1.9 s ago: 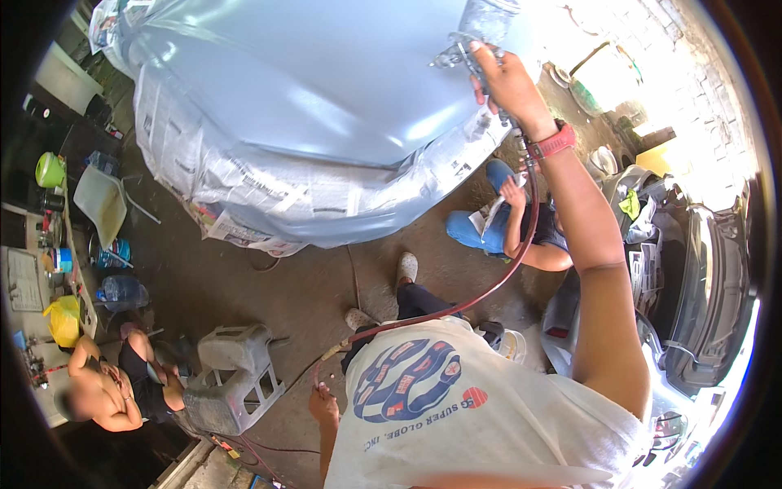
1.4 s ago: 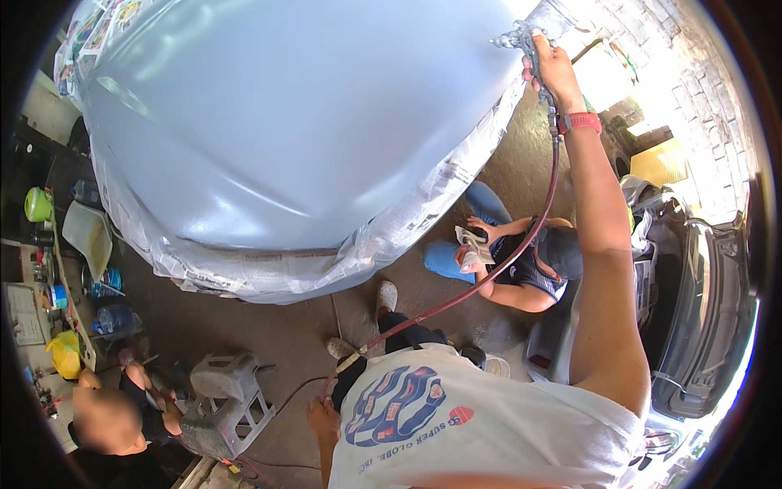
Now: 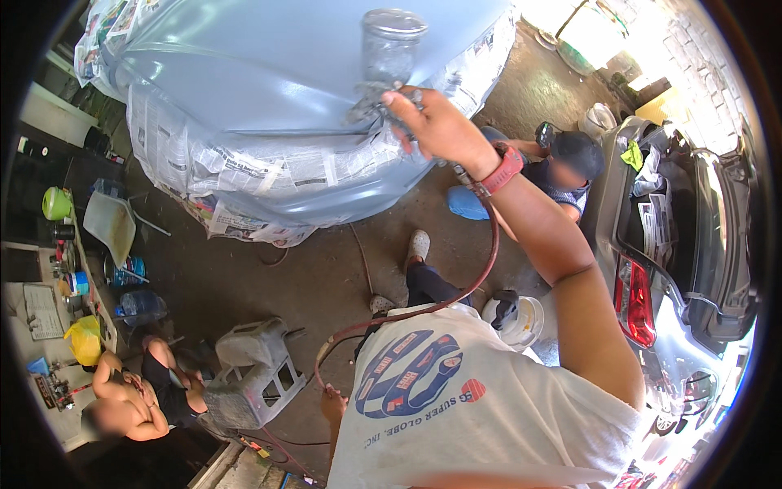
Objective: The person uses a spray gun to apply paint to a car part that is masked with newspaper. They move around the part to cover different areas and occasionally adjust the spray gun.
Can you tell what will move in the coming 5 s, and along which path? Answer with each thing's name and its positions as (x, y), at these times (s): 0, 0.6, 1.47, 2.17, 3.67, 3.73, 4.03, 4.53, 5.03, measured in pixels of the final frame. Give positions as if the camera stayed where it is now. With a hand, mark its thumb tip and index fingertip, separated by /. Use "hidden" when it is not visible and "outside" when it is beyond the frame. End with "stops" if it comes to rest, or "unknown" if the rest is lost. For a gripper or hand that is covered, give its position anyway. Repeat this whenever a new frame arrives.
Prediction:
metal spray gun with paint cup: (387, 79) (530, 9) (507, 57) (507, 73) outside outside (529, 96) (538, 226) (555, 264)
red air hose: (397, 318) (435, 259) (407, 288) (395, 296) (383, 232) (382, 234) (360, 255) (343, 261) (358, 271)
left hand: (327, 383)/(335, 388) (347, 343)/(348, 352) (321, 363)/(330, 374) (314, 364)/(323, 377) (358, 328)/(353, 338) (356, 332)/(353, 341) (351, 349)/(339, 349) (313, 332)/(318, 342) (323, 343)/(323, 352)
right hand: (386, 98)/(386, 113) (524, 10)/(518, 25) (498, 70)/(491, 82) (496, 86)/(489, 94) outside (518, 8)/(503, 11) (516, 106)/(506, 102) (514, 240)/(506, 232) (531, 280)/(531, 261)

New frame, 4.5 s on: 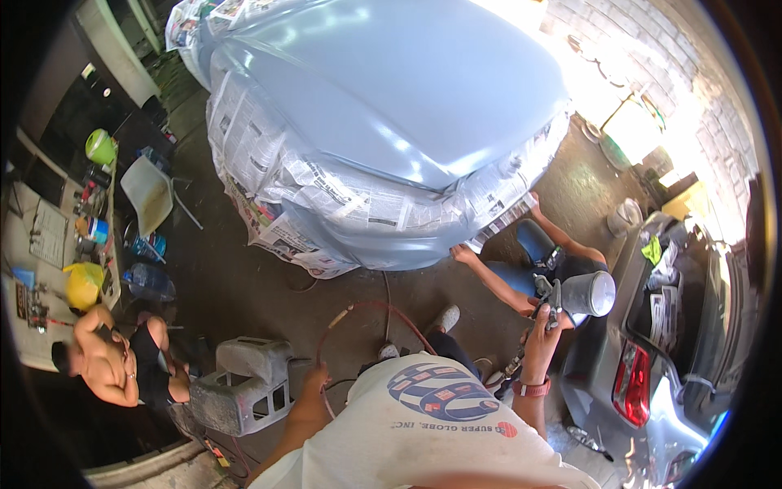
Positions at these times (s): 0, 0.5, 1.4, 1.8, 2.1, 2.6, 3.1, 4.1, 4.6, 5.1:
metal spray gun with paint cup: (566, 296) (575, 328) (613, 381) (618, 386) (618, 396) (616, 407) (613, 410) (594, 394) (547, 414) (497, 424)
red air hose: (373, 304) (385, 316) (427, 335) (453, 333) (465, 338) (474, 334) (469, 319) (427, 341) (394, 364) (375, 383)
left hand: (326, 361)/(327, 372) (334, 374)/(330, 383) (371, 395)/(356, 404) (424, 360)/(404, 361) (449, 346)/(429, 345) (461, 336)/(442, 334) (405, 362)/(390, 367) (382, 400)/(377, 406) (358, 423)/(354, 429) (357, 443)/(354, 447)
right hand: (545, 305)/(538, 299) (554, 338)/(555, 325) (601, 384)/(600, 373) (605, 390)/(614, 378) (606, 399)/(614, 387) (607, 408)/(612, 399) (600, 410)/(603, 400) (577, 400)/(577, 388) (523, 423)/(521, 412) (473, 440)/(480, 418)

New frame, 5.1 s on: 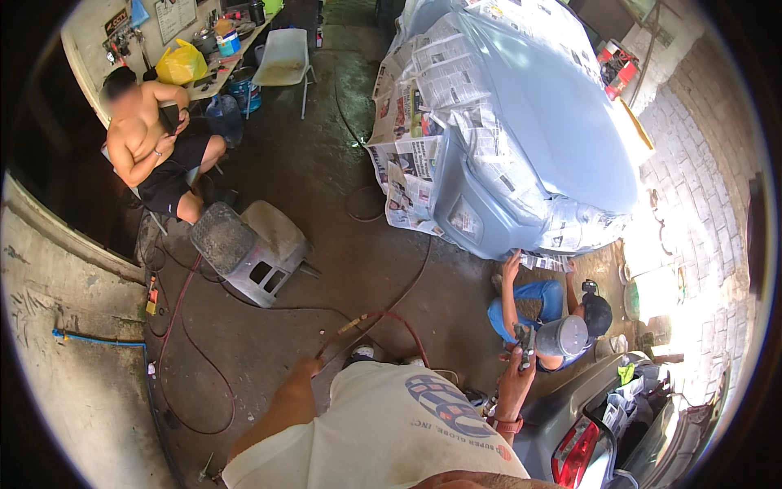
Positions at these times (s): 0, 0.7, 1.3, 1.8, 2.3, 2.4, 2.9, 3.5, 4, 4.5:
metal spray gun with paint cup: (541, 340) (532, 364) (544, 363) (543, 364) (541, 375) stops
red air hose: (385, 314) (366, 311) (384, 307) (387, 313) (387, 312) (387, 313) (390, 312) (395, 312) stops
left hand: (323, 359)/(313, 364) (300, 348)/(291, 356) (315, 345)/(302, 353) (315, 350)/(302, 354) (314, 344)/(300, 347) (315, 345)/(301, 347) (318, 343)/(303, 346) (318, 340)/(302, 345) (320, 334)/(302, 339) (329, 339)/(312, 346)
right hand: (518, 348)/(524, 337) (513, 366)/(511, 361) (525, 365)/(524, 358) (520, 367)/(533, 358) (519, 374)/(530, 367) (519, 374)/(531, 368) stops

